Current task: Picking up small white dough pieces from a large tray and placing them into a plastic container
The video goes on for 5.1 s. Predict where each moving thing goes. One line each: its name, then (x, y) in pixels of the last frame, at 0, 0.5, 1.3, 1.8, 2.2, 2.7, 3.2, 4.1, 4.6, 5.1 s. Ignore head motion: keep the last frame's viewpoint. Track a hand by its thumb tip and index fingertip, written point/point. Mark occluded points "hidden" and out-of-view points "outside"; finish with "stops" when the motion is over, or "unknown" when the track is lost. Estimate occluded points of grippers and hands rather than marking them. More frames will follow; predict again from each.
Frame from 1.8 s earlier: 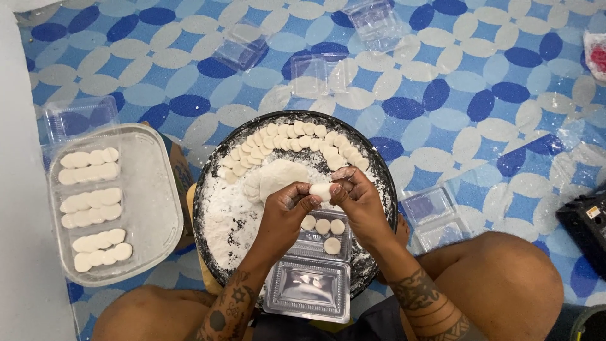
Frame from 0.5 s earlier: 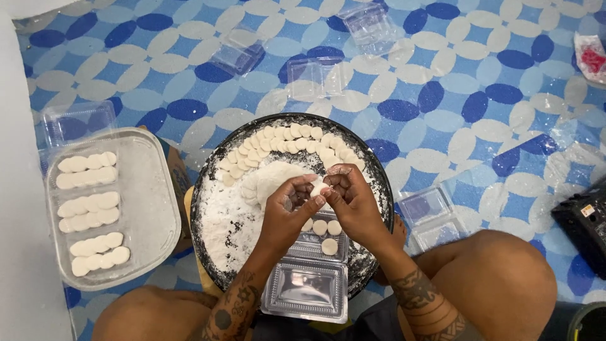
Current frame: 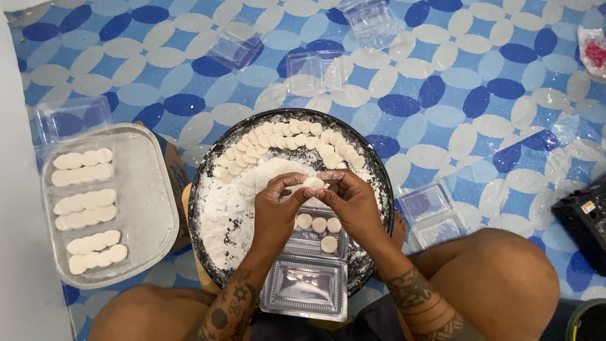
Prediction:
small white dough disc: (313, 185) (318, 189) (315, 191) (313, 188) (318, 190) (317, 190) (315, 184) (302, 187) (300, 187) (306, 195)
left hand: (315, 187)/(306, 182) (314, 185)/(313, 189) (315, 201)/(311, 179) (307, 194)/(304, 191) (323, 199)/(306, 181) (326, 196)/(318, 197) (318, 189)/(313, 191) (300, 189)/(294, 171) (308, 201)/(291, 178) (310, 200)/(306, 192)
right hand: (313, 191)/(318, 177) (327, 189)/(329, 181) (318, 197)/(323, 176) (314, 195)/(314, 178) (323, 184)/(316, 191) (333, 181)/(318, 200) (319, 188)/(318, 181) (312, 183)/(316, 177) (309, 182)/(308, 186) (316, 187)/(306, 187)

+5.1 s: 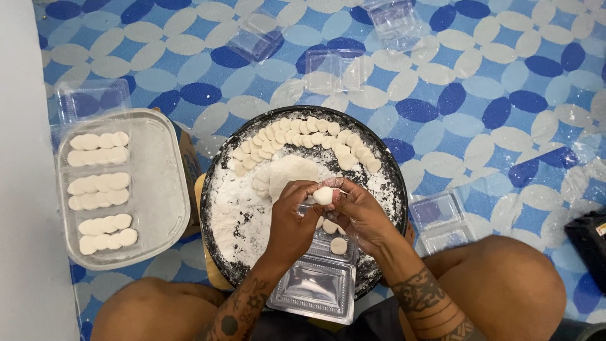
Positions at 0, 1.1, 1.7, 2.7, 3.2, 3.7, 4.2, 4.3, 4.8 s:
small white dough disc: (323, 195) (330, 194) (332, 183) (321, 185) (329, 185) (337, 191) (334, 187) (333, 186) (329, 189)
left hand: (327, 200)/(324, 192) (334, 204)/(327, 188) (335, 199)/(327, 172) (333, 193)/(314, 189) (326, 187)/(315, 182) (337, 197)/(327, 191) (332, 189)/(328, 196) (331, 189)/(328, 195) (325, 187)/(325, 197)
right hand: (334, 188)/(323, 187) (341, 190)/(337, 188) (338, 187)/(338, 181) (326, 200)/(329, 176) (332, 191)/(325, 176) (341, 184)/(329, 188) (338, 185)/(327, 181) (338, 184)/(327, 178) (329, 201)/(332, 170)

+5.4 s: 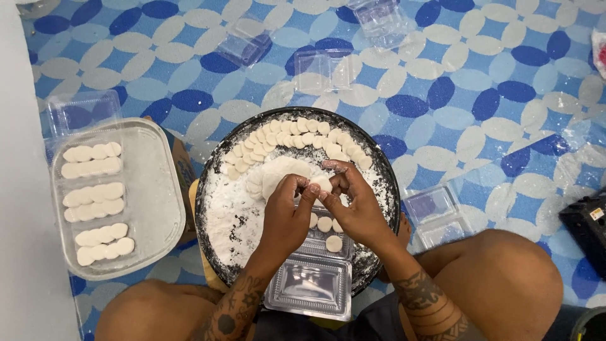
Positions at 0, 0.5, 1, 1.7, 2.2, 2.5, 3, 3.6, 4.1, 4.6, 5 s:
left hand: (314, 184)/(311, 195) (321, 193)/(323, 177) (316, 190)/(317, 176) (311, 188)/(311, 181) (317, 185)/(318, 176) (316, 193)/(315, 174) (312, 192)/(306, 175) (310, 183)/(313, 175) (317, 190)/(321, 177) (330, 206)/(322, 181) (328, 200)/(317, 177)
right hand: (324, 193)/(328, 160) (325, 196)/(329, 162) (327, 190)/(332, 159) (323, 194)/(325, 167) (325, 188)/(325, 170) (329, 182)/(320, 172) (326, 193)/(322, 168) (325, 190)/(323, 176) (326, 191)/(325, 175) (324, 195)/(327, 168) (329, 192)/(329, 167)

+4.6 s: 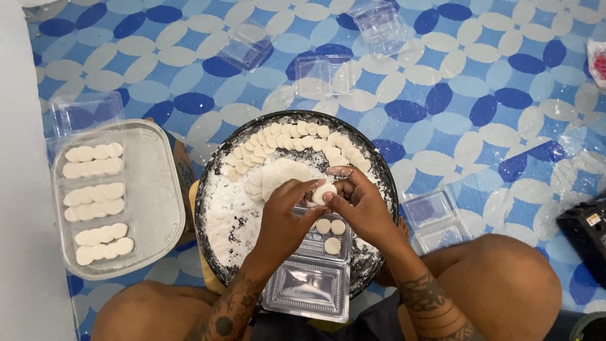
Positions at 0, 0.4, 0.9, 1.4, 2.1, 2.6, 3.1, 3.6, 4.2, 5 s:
left hand: (329, 208)/(321, 183) (327, 202)/(316, 179) (312, 185)/(312, 199) (311, 183)/(313, 186) (312, 184)/(315, 189) (313, 185)/(321, 180) (325, 206)/(322, 177) (323, 200)/(316, 173) (327, 203)/(317, 177) (327, 207)/(318, 178)
right hand: (323, 196)/(326, 170) (328, 194)/(328, 169) (326, 193)/(325, 173) (323, 193)/(322, 171) (321, 198)/(322, 172) (324, 199)/(328, 172) (327, 194)/(330, 169) (325, 190)/(324, 173) (326, 191)/(325, 185) (325, 193)/(328, 174)

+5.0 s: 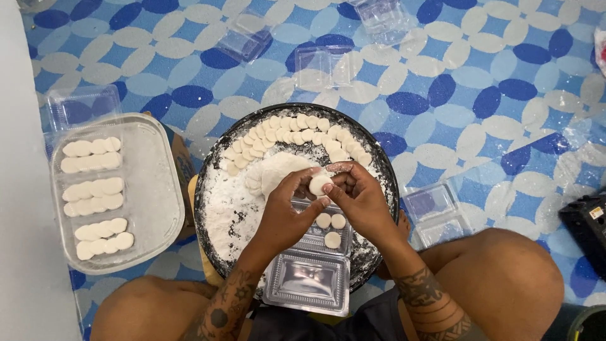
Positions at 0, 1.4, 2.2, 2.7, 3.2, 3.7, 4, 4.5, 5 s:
left hand: (327, 203)/(318, 173) (310, 195)/(317, 174) (320, 200)/(314, 186) (316, 195)/(317, 196) (325, 200)/(312, 176) (319, 189)/(307, 172) (325, 194)/(318, 176) (312, 191)/(307, 172) (326, 205)/(321, 172)
right hand: (325, 188)/(329, 169) (317, 199)/(317, 177) (322, 190)/(320, 176) (322, 194)/(323, 178) (330, 188)/(332, 180) (328, 189)/(326, 178) (330, 184)/(327, 180) (326, 190)/(326, 188) (325, 195)/(326, 184)

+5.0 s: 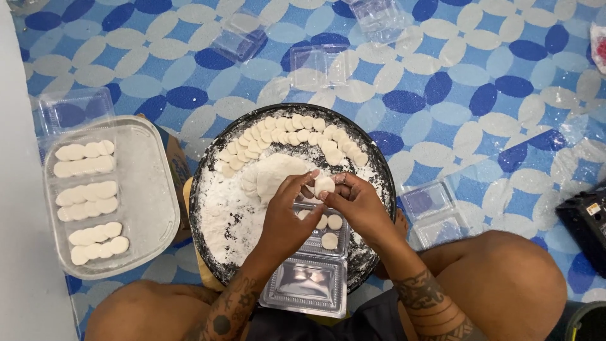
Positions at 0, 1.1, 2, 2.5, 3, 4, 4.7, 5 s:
small white dough disc: (324, 186) (326, 191) (317, 188) (321, 212) (326, 241) (319, 234) stops
left hand: (322, 207)/(317, 173) (320, 209)/(322, 190) (312, 199)/(313, 182) (317, 214)/(317, 196) (320, 246)/(320, 223) (312, 232)/(312, 228) (299, 215)/(305, 210) (301, 196)/(309, 190)
right hand: (321, 196)/(322, 185) (320, 191)/(321, 191) (319, 192)/(318, 183) (323, 209)/(323, 202) (330, 238)/(327, 234) (323, 234)/(325, 229) (334, 176)/(337, 165) (330, 163)/(335, 142)

